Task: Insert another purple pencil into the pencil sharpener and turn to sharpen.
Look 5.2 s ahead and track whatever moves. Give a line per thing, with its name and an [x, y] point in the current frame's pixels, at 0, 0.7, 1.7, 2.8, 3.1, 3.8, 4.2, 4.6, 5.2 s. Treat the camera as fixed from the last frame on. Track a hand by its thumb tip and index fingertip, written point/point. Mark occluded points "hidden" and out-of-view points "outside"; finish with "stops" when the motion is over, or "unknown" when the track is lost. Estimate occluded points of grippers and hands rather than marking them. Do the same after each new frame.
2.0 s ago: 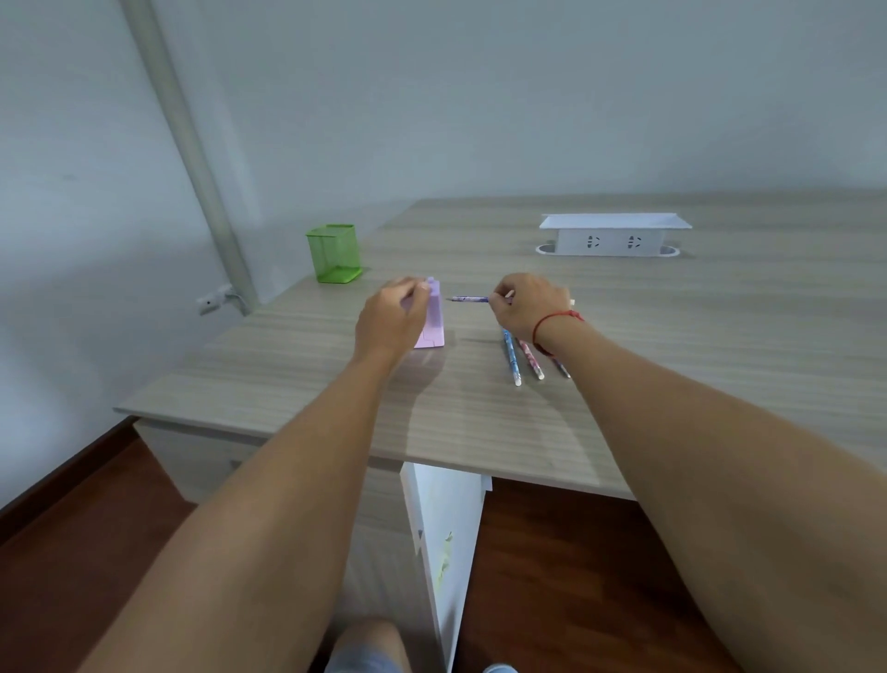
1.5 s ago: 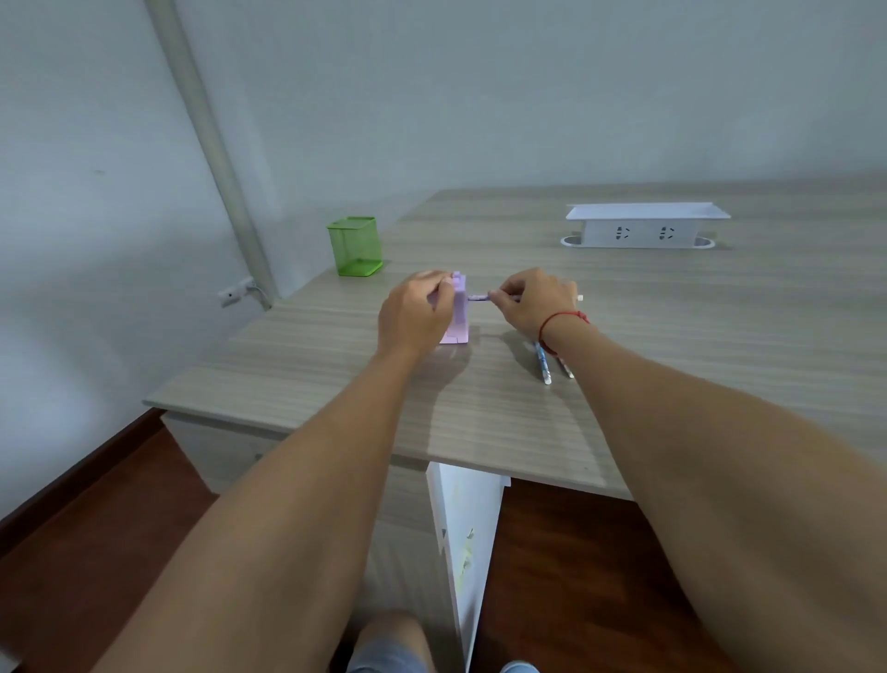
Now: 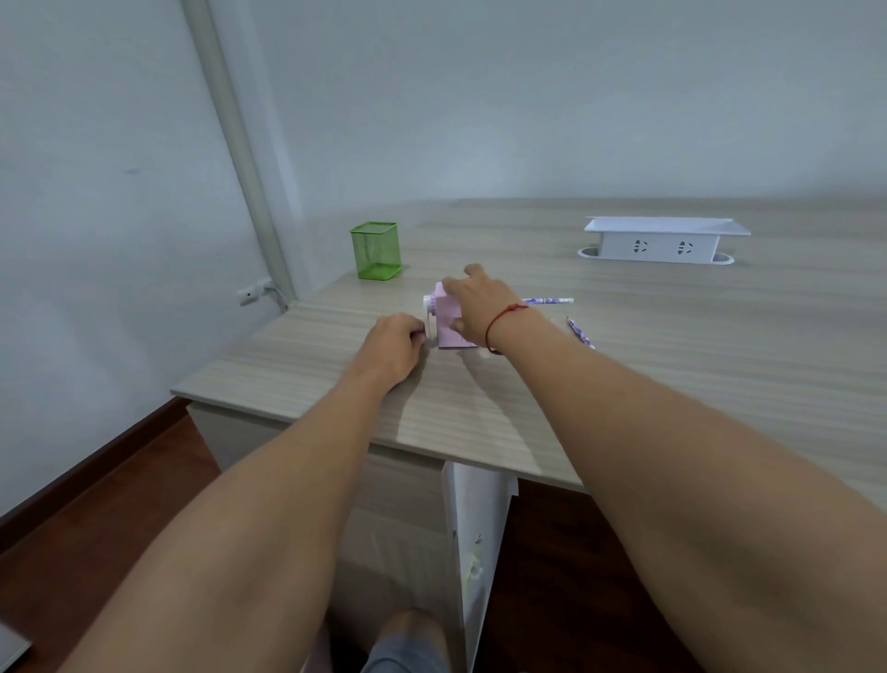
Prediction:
pink crank pencil sharpener: [452, 316] [451, 310] [450, 307] [449, 303] [444, 299] stops
purple patterned pencil: [524, 301] [519, 297] [516, 296] [516, 291] [511, 288] [510, 288] [505, 286] stops
left hand: [411, 337]/[415, 351] [419, 329]/[413, 343] [419, 294]/[403, 307] [411, 272]/[413, 276] [409, 290]/[401, 298] [411, 264]/[407, 271] [412, 308]/[400, 320] [402, 294]/[407, 296] [408, 291]/[401, 298]
right hand: [461, 313]/[453, 284] [454, 317]/[444, 290] [450, 318]/[444, 288] [448, 298]/[445, 283] [443, 293]/[443, 280] stops

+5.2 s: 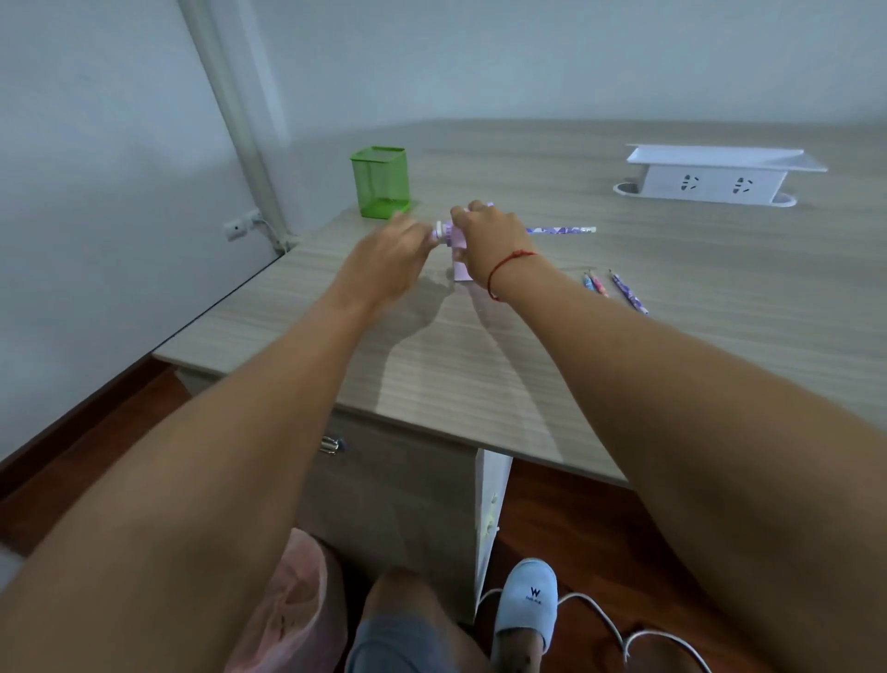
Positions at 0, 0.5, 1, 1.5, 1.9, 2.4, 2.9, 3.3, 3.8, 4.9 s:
left hand: [428, 238]/[418, 246] [432, 254]/[420, 263] [428, 230]/[419, 239] [437, 189]/[422, 206] [435, 250]/[419, 257] [428, 222]/[416, 232] [432, 255]/[420, 265] [425, 245]/[422, 244] [430, 235]/[419, 242] [425, 214]/[420, 221]

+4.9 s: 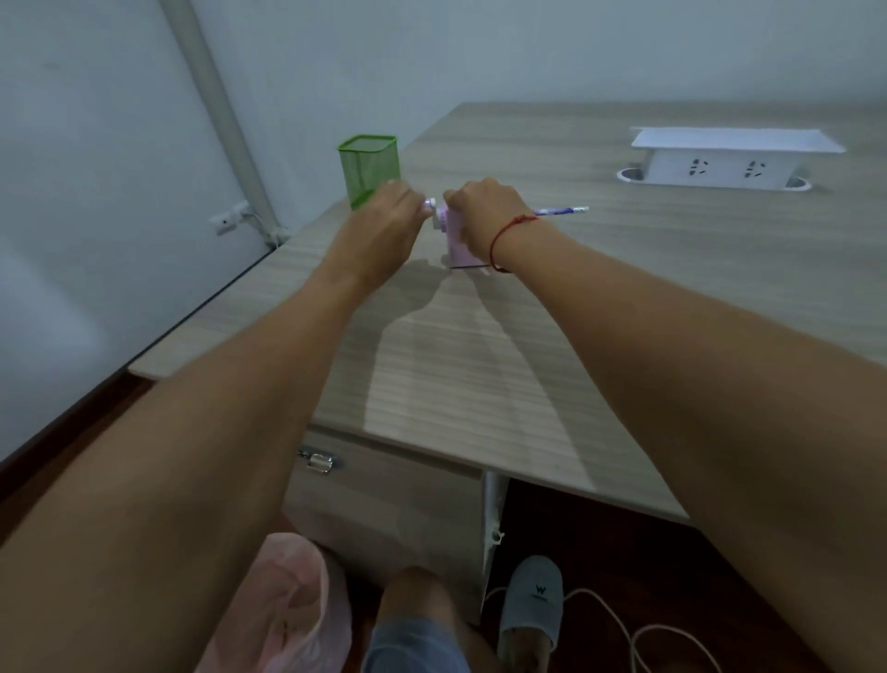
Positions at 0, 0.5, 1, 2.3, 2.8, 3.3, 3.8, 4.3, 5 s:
pink crank pencil sharpener: [463, 233] [462, 236] [465, 229] [475, 251] [473, 250] [467, 251] [471, 253] stops
pink shavings tray: [473, 257] [473, 256] [476, 250] [487, 274] [484, 273] [477, 279] [476, 281] [482, 282] [483, 282]
purple patterned pencil: [539, 212] [542, 214] [559, 221] hidden hidden hidden [527, 242] [552, 246] [651, 245]
left hand: [418, 210]/[413, 218] [429, 254]/[415, 261] [434, 170]/[423, 177] [433, 272]/[424, 275] [433, 251]/[424, 254] [405, 234]/[417, 213] [480, 220]/[474, 229] [485, 225]/[481, 235] [485, 222]/[481, 223]
right hand: [468, 225]/[460, 212] [473, 221]/[461, 207] [471, 212]/[463, 193] [470, 252]/[455, 211] [468, 247]/[449, 203] [517, 239]/[507, 238] [530, 229]/[508, 221] [554, 229]/[535, 232] [658, 235]/[644, 234]

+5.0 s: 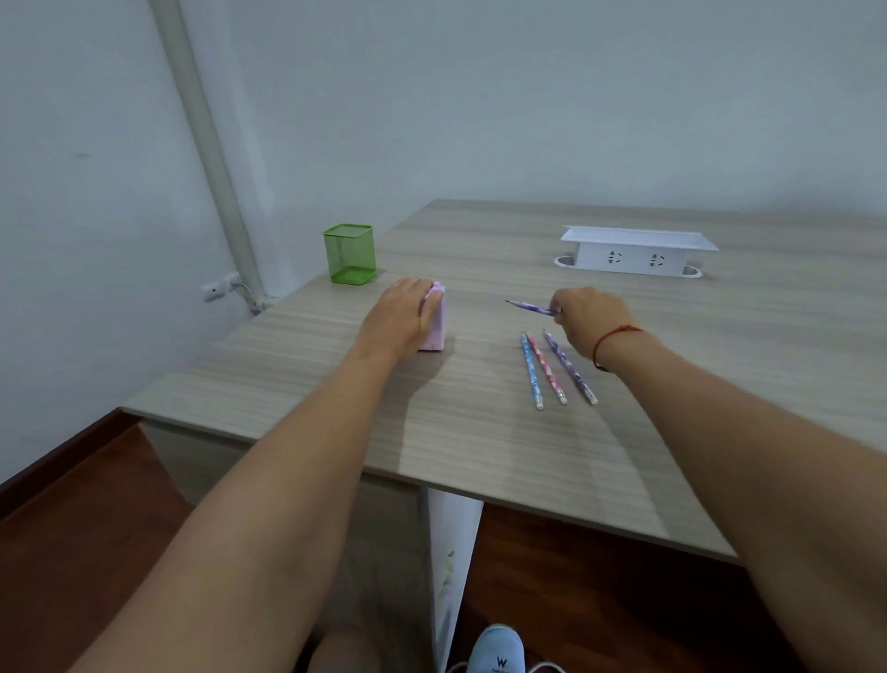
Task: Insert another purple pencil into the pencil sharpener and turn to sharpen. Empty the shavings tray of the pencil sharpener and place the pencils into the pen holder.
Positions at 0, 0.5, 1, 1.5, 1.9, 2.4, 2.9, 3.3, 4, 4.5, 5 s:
pink shavings tray: [435, 340] [439, 346] [440, 348] [440, 348] [448, 343] [489, 271] [174, 351] [97, 554] [159, 637] [166, 634] [167, 633]
purple patterned pencil: [557, 312] [583, 353] [581, 368] stops
left hand: [435, 293]/[433, 294] [437, 297]/[435, 304] [433, 297]/[438, 302] [429, 299]/[439, 300] [427, 298]/[438, 298] [439, 258]/[435, 233] [128, 354]/[152, 342] [70, 570]/[56, 545] [142, 632]/[151, 650] [138, 612]/[142, 655] [134, 627]/[151, 646]
right hand: [566, 306]/[559, 305] [575, 339]/[584, 332] [541, 326]/[549, 323] [421, 356]/[437, 338] [444, 361]/[451, 345] [497, 294]/[505, 255] [172, 389]/[192, 336] [90, 581]/[116, 528] [156, 615]/[162, 632] [144, 602]/[178, 620] [146, 615]/[163, 628]

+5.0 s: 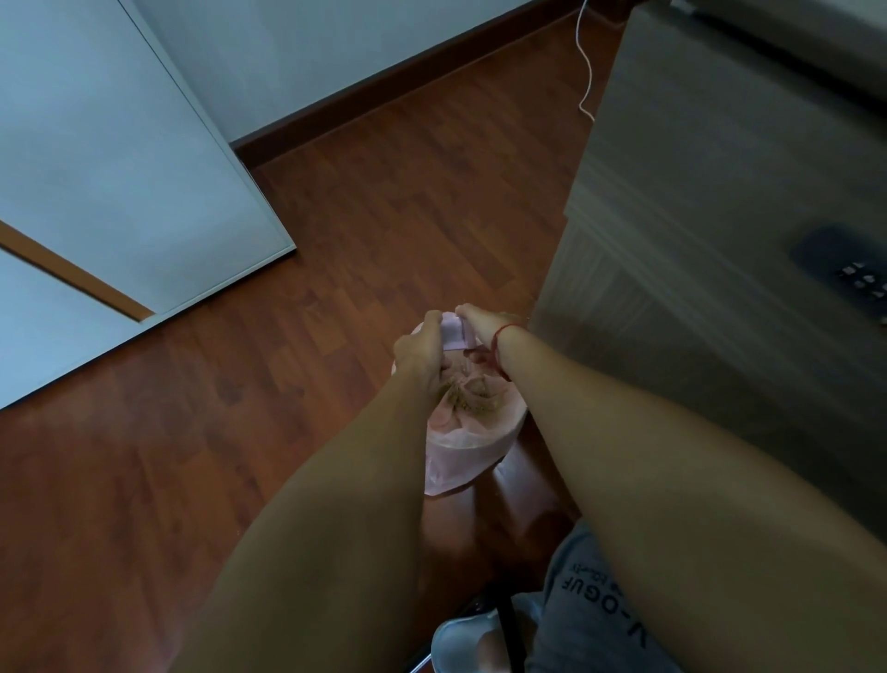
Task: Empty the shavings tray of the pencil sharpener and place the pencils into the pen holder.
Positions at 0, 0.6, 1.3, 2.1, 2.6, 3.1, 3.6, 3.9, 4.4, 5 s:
pink shavings tray: [455, 332] [459, 325] [449, 329] [452, 325] [456, 325] [447, 298] [492, 108] hidden hidden hidden
left hand: [438, 314]/[439, 334] [439, 308]/[438, 329] [427, 311]/[436, 332] [430, 303]/[436, 327] [435, 303]/[439, 328] [427, 295]/[445, 294] [413, 84]/[457, 113] unknown
right hand: [455, 312]/[460, 330] [458, 303]/[471, 324] [448, 314]/[448, 333] [451, 303]/[448, 330] [461, 304]/[461, 330] [457, 331]/[458, 286] [514, 161]/[534, 70] unknown

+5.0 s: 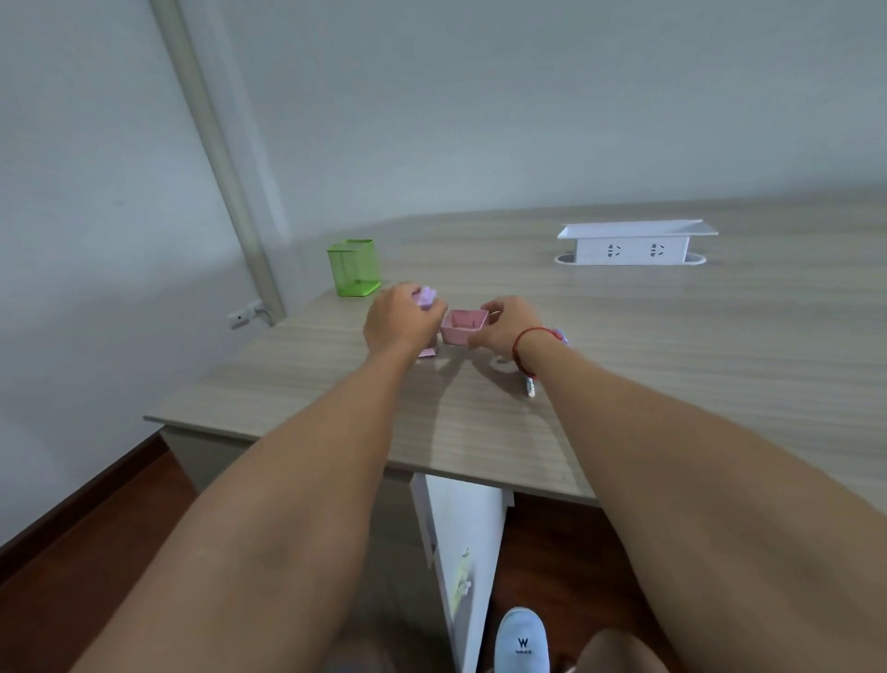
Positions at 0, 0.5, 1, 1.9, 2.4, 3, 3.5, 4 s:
pink crank pencil sharpener: [423, 318] [406, 326] [410, 328] [343, 344] [334, 340] stops
pink shavings tray: [463, 326] [441, 333] [424, 346] [354, 368] [345, 360] stops
blue patterned pencil: [523, 358] [523, 358] [523, 358] [523, 358] [523, 358] [487, 349] [430, 293] [305, 179]
pink patterned pencil: [539, 356] [539, 356] [539, 356] [539, 356] [539, 356] [541, 358] [503, 298] [367, 192]
left hand: [436, 298]/[421, 316] [417, 301]/[396, 321] [420, 307]/[396, 321] [359, 321]/[345, 315] [488, 331]/[476, 341] [476, 351]/[465, 339] [430, 319]/[430, 323] [311, 186]/[311, 190]
right hand: [464, 343]/[480, 312] [447, 351]/[454, 322] [415, 357]/[424, 335] [357, 375]/[373, 348] [532, 332]/[551, 327] [534, 361]/[550, 351] [511, 300]/[511, 286] [365, 205]/[365, 203]

